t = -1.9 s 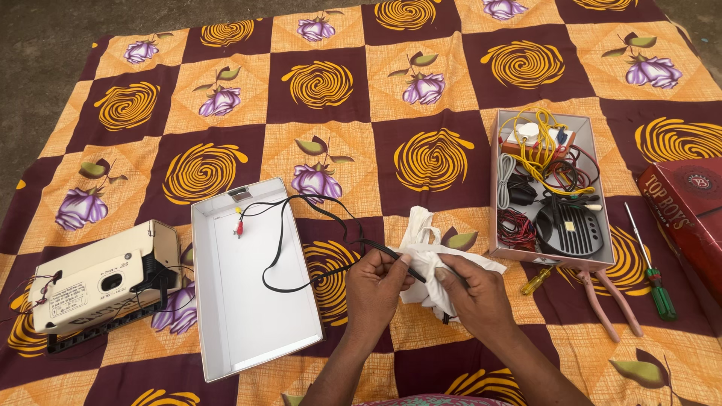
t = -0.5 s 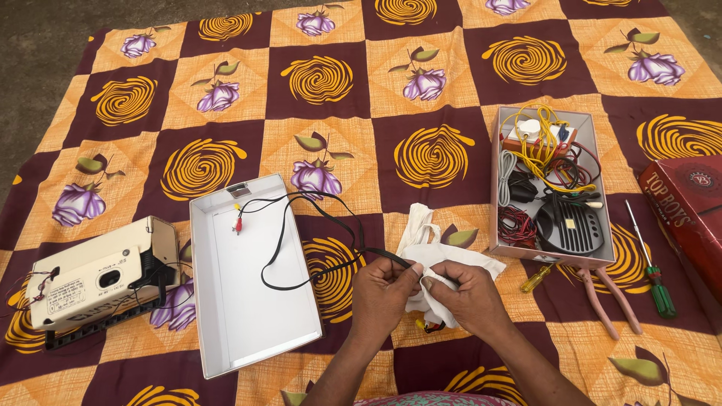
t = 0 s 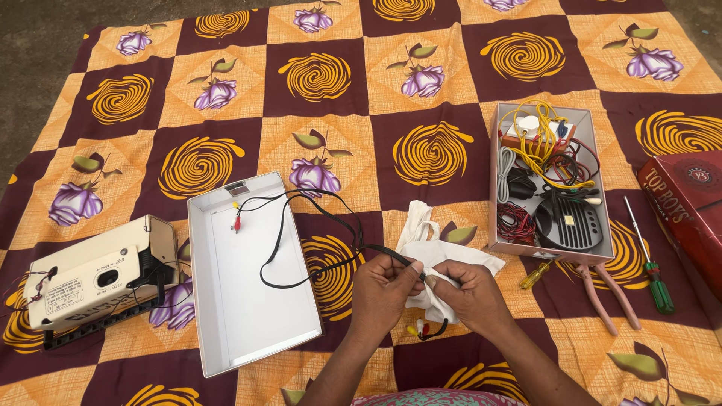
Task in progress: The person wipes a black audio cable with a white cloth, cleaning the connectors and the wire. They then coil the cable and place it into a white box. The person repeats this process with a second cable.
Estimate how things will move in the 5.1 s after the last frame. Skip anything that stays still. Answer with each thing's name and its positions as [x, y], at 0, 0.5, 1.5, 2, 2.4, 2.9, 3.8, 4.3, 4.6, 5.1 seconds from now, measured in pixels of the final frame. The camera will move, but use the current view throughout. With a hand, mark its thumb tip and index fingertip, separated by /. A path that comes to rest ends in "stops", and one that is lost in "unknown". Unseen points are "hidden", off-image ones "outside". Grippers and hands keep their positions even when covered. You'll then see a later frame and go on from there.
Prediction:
black audio cable with red, yellow and white plugs: [342, 222] [342, 221] [339, 223] [344, 213] [356, 212] [337, 235] [339, 229] stops
white cloth: [438, 259] [438, 262] [443, 261] [436, 271] [440, 277] [441, 268] [442, 271] [439, 265] [437, 268] [443, 263]
left hand: [418, 265]/[418, 272] [417, 265]/[417, 270] [405, 253]/[405, 257] [393, 250]/[396, 250] [409, 260]/[404, 279] [403, 251]/[402, 267] [401, 255]/[405, 268] [414, 266]/[413, 275] [409, 262]/[406, 274] [408, 264]/[411, 265]
right hand: [430, 281]/[422, 281] [435, 286]/[425, 285] [427, 286]/[427, 272] [439, 291]/[425, 292] [451, 282]/[441, 278] [423, 292]/[417, 292] [462, 266]/[445, 262] [436, 283]/[425, 277] [441, 275]/[434, 259] [431, 283]/[418, 281]

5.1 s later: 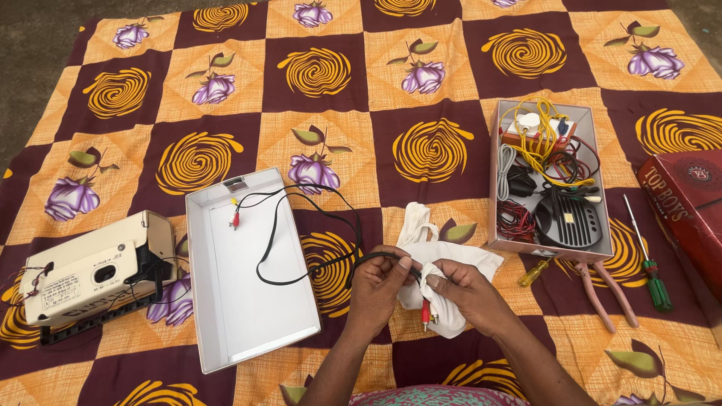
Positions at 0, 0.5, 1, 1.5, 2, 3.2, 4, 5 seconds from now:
black audio cable with red, yellow and white plugs: [341, 221] [342, 220] [337, 229] [337, 232] [334, 235] [331, 236] [333, 234] [340, 229]
white cloth: [442, 259] [435, 259] [435, 260] [434, 260] [433, 266] [438, 260] [452, 271] [444, 267]
left hand: [407, 261]/[411, 262] [414, 273]/[419, 269] [415, 272]/[413, 273] [416, 271]/[414, 272] [414, 269]/[413, 274] [415, 268]/[407, 276] [397, 256]/[397, 261] [422, 281]/[420, 272]
right hand: [430, 279]/[417, 278] [436, 269]/[426, 262] [428, 282]/[423, 270] [428, 279]/[420, 264] [441, 261]/[429, 256] [431, 287]/[424, 276] [484, 261]/[478, 257] [435, 287]/[430, 284]

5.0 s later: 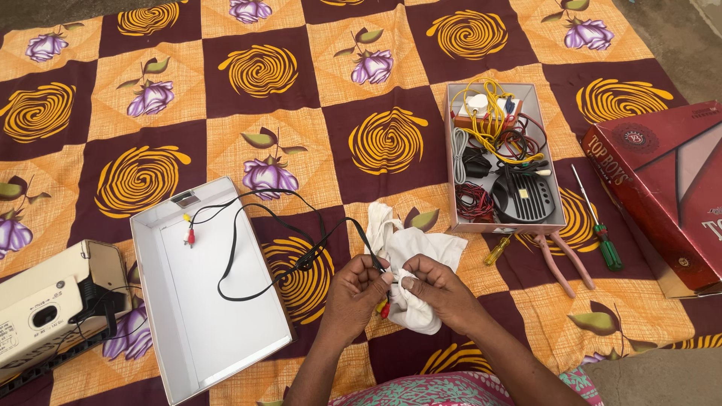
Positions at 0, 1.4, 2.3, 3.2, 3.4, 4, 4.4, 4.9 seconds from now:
black audio cable with red, yellow and white plugs: [302, 235] [309, 226] [322, 247] [281, 147] [278, 213] [327, 198] [362, 218] [402, 231]
white cloth: [412, 259] [401, 267] [475, 288] [455, 291] [451, 288] [444, 297] stops
left hand: [391, 277]/[389, 268] [383, 266]/[382, 263] [261, 231]/[278, 227] [210, 67]/[244, 53] [263, 128]/[281, 112] [361, 218]/[362, 206] [235, 194]/[243, 194] [122, 217]/[145, 210]
right hand: [404, 281]/[400, 278] [393, 287]/[387, 270] [538, 264]/[531, 256] [469, 291]/[467, 270] [457, 285]/[459, 264] [397, 288]/[383, 283] [538, 233]/[525, 231] [509, 250]/[501, 248]

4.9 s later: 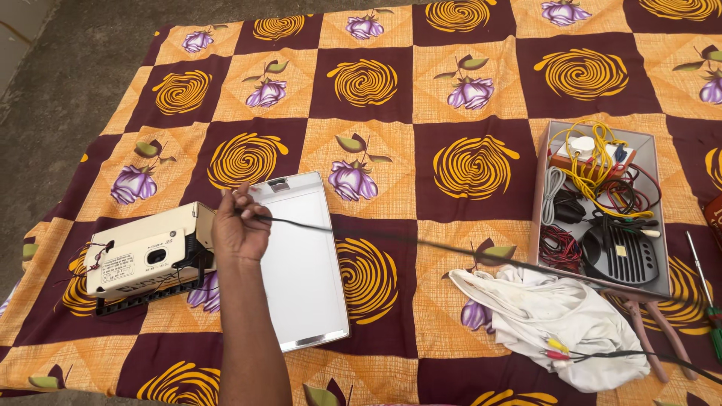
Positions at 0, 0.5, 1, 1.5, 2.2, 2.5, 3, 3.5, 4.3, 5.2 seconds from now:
black audio cable with red, yellow and white plugs: [474, 254] [447, 324] [515, 250] [429, 234] [439, 232] [441, 230] [444, 236] [443, 248] [439, 286] [442, 304]
left hand: [227, 188]/[245, 186] [225, 204]/[239, 203] [356, 228]/[373, 235] [393, 248]/[411, 246] [451, 295]/[448, 261] [413, 271]/[422, 293] [419, 267]/[435, 280] [414, 273]/[427, 296] [425, 275]/[442, 298] [437, 292]/[440, 318]
right hand: [592, 301]/[582, 296] [575, 267]/[562, 258] [626, 80]/[596, 63] [413, 283]/[403, 256] [481, 290]/[475, 285] [494, 279]/[488, 268] [462, 332]/[460, 323] [464, 291]/[458, 282] [445, 282]/[452, 274] [441, 307]/[454, 300]

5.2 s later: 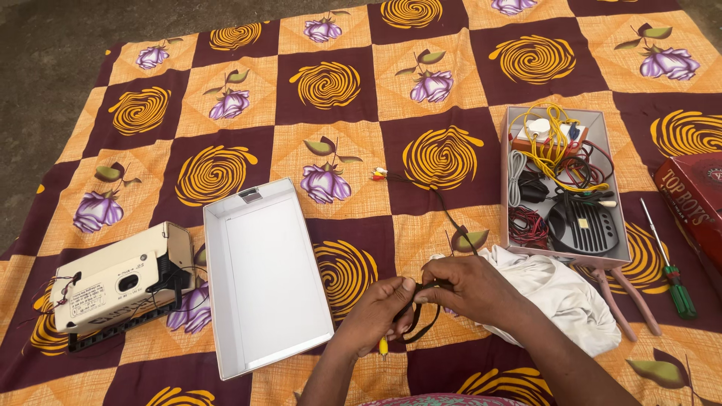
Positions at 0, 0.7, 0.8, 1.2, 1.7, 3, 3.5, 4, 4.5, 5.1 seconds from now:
black audio cable with red, yellow and white plugs: [420, 293] [402, 265] [407, 291] [401, 282] [394, 288] [400, 286] [398, 281] [397, 276] [372, 283] [268, 222]
left hand: [414, 283]/[420, 307] [391, 262]/[403, 272] [405, 273]/[417, 285] [374, 257]/[379, 276] [389, 263]/[400, 271] [377, 260]/[379, 273] [381, 256]/[384, 273] [397, 267]/[391, 274] [372, 270]/[373, 275] [268, 223]/[265, 229]
right hand: [419, 297]/[431, 289] [413, 306]/[417, 297] [410, 291]/[422, 275] [451, 269]/[453, 261] [416, 316]/[421, 309] [419, 272]/[409, 259] [423, 270]/[406, 275] [409, 280]/[401, 267] [394, 272]/[390, 263] [389, 282]/[380, 275]

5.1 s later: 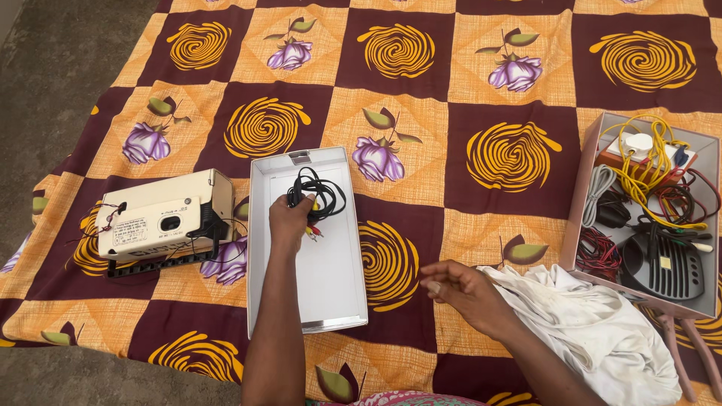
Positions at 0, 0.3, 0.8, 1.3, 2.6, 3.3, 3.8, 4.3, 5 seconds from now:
black audio cable with red, yellow and white plugs: [316, 196] [321, 187] [343, 180] [336, 180] [324, 190] stops
black cable with green, red and white plugs: [673, 235] [673, 235] [673, 235] [673, 235] outside [599, 271] [470, 251] [438, 258] [445, 275]
left hand: [312, 196]/[307, 201] [316, 178]/[295, 187] [344, 182]/[327, 162] [335, 182]/[317, 159] [428, 276]/[428, 255] [572, 282]/[576, 265] [425, 251]/[442, 257] [411, 259]/[417, 282] [424, 261]/[426, 290]
right hand: [433, 286]/[423, 275] [511, 328]/[497, 316] [512, 328]/[499, 313] [545, 324]/[533, 307] outside outside outside [646, 233]/[641, 219] [458, 302]/[467, 258]

